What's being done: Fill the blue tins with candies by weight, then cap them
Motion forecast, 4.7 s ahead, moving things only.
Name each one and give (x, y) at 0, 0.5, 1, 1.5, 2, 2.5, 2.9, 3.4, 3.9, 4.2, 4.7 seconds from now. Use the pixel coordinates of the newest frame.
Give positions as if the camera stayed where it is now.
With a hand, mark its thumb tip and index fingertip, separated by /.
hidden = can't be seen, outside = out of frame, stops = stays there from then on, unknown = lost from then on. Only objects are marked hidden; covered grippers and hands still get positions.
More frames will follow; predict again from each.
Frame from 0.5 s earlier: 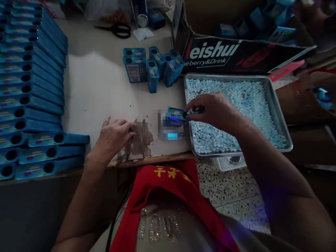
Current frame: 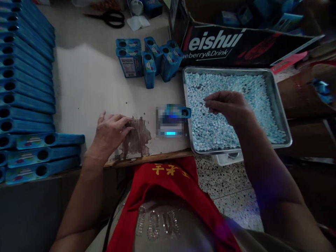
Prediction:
blue candy tin: (177, 113) (177, 113) (175, 112) (187, 107) (180, 105) (180, 104) (52, 106) (41, 132) (53, 131) (44, 126) (44, 126)
blue candy tin: (150, 70) (150, 70) (150, 70) (150, 70) (150, 70) (150, 70) (150, 70) (147, 77) (171, 115) (176, 113) (176, 113)
left hand: (130, 125)/(133, 123) (144, 119)/(144, 118) (169, 119)/(166, 103) (175, 107)/(186, 100) (174, 110)/(183, 104) (175, 109)/(176, 101) (64, 110)/(38, 88) (42, 128)/(51, 122) (58, 131)/(62, 119) (90, 132)/(93, 120) (137, 124)/(145, 115)

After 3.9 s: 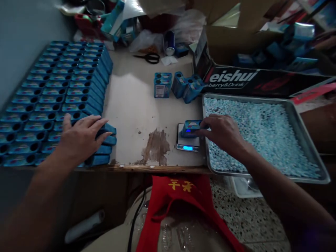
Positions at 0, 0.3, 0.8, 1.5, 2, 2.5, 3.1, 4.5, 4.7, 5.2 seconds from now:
left hand: (107, 130)/(109, 122) (128, 134)/(131, 125) (162, 133)/(170, 127) (164, 138)/(170, 131) (165, 141)/(171, 134) (165, 139)/(170, 132) (172, 136)/(175, 126) (176, 138)/(175, 120) (170, 137)/(170, 121) (169, 133)/(168, 120)
right hand: (197, 127)/(198, 129) (217, 138)/(216, 131) (225, 132)/(223, 131) (209, 126)/(210, 124) (209, 125)/(203, 126) (230, 137)/(228, 137) (221, 141)/(217, 134) (219, 124)/(211, 123) (212, 126)/(201, 125) (221, 146)/(216, 139)

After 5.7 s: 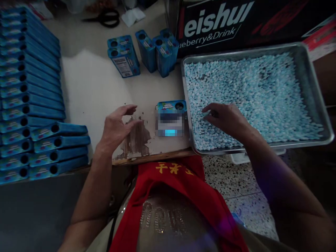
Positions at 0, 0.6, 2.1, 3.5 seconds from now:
left hand: (142, 120)/(139, 107) (139, 124)/(137, 112) (135, 124)/(133, 113) (148, 116)/(144, 104)
right hand: (207, 116)/(202, 115) (190, 103)/(192, 103) (187, 105)/(182, 106) (193, 95)/(190, 94)

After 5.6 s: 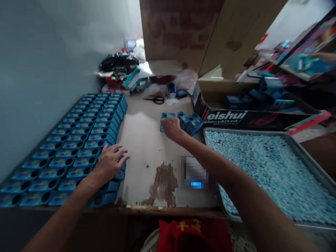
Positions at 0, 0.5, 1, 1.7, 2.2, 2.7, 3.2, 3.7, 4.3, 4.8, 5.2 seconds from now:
blue candy tin: (167, 127) (176, 138) (205, 164) (210, 166) (210, 166) (210, 166) (210, 166) (210, 166) (215, 163) (266, 152) (258, 149)
left hand: (128, 155)/(128, 154) (139, 169)/(145, 162) (156, 178)/(163, 171) (167, 153)/(167, 148) (169, 153)/(168, 149) (172, 150)/(170, 145) (174, 150)/(171, 145) (177, 150)/(171, 146) (201, 163)/(196, 153) (222, 145)/(229, 146) (219, 146)/(222, 144)
right hand: (159, 126)/(161, 125) (177, 138)/(179, 137) (201, 164)/(205, 165) (225, 170)/(219, 165) (227, 164)/(228, 167) (241, 162)/(242, 164) (225, 161)/(230, 158) (215, 162)/(221, 159) (226, 154)/(226, 153) (230, 137)/(226, 146) unknown

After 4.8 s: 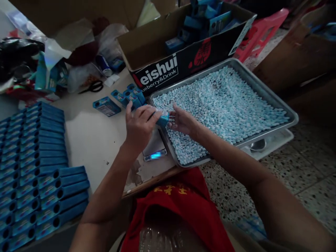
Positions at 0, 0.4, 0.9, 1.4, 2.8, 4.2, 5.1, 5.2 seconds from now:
blue candy tin: (159, 117) (157, 116) (149, 120) (144, 143) (142, 146) (69, 162) (65, 165) (65, 165)
blue candy tin: (107, 106) (107, 106) (107, 106) (107, 106) (107, 106) (107, 111) (111, 161) (124, 170)
left hand: (155, 116)/(163, 114) (152, 119)/(156, 115) (150, 126)/(141, 121) (150, 145)/(140, 136) (124, 159)/(120, 154) (79, 160)/(73, 156) (112, 161)/(114, 134) (122, 177)/(133, 150)

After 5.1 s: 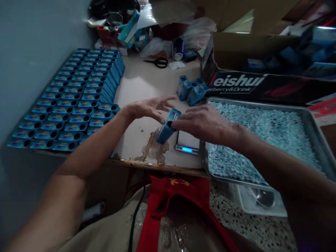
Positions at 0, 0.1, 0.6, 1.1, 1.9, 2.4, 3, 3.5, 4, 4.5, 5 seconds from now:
blue candy tin: (169, 126) (181, 140) (191, 126) (192, 129) (192, 129) (192, 128) (234, 114) (224, 106) (195, 126) (195, 129) (195, 129)
left hand: (166, 127)/(174, 106) (178, 144)/(186, 129) (194, 135)/(183, 122) (171, 127)/(166, 116) (177, 134)/(174, 120) (184, 137)/(182, 121) (222, 110)/(230, 110) (218, 108)/(221, 102) (194, 132)/(186, 123) (170, 113)/(165, 104) (170, 117)/(168, 114)
right hand: (178, 125)/(175, 133) (190, 142)/(187, 150) (228, 140)/(228, 139) (224, 149)/(220, 148) (222, 139)/(225, 139) (226, 138)/(228, 137) (222, 107)/(215, 112) (227, 109)/(221, 114) (223, 117)/(220, 111) (216, 117)/(218, 119) (217, 127)/(218, 127)

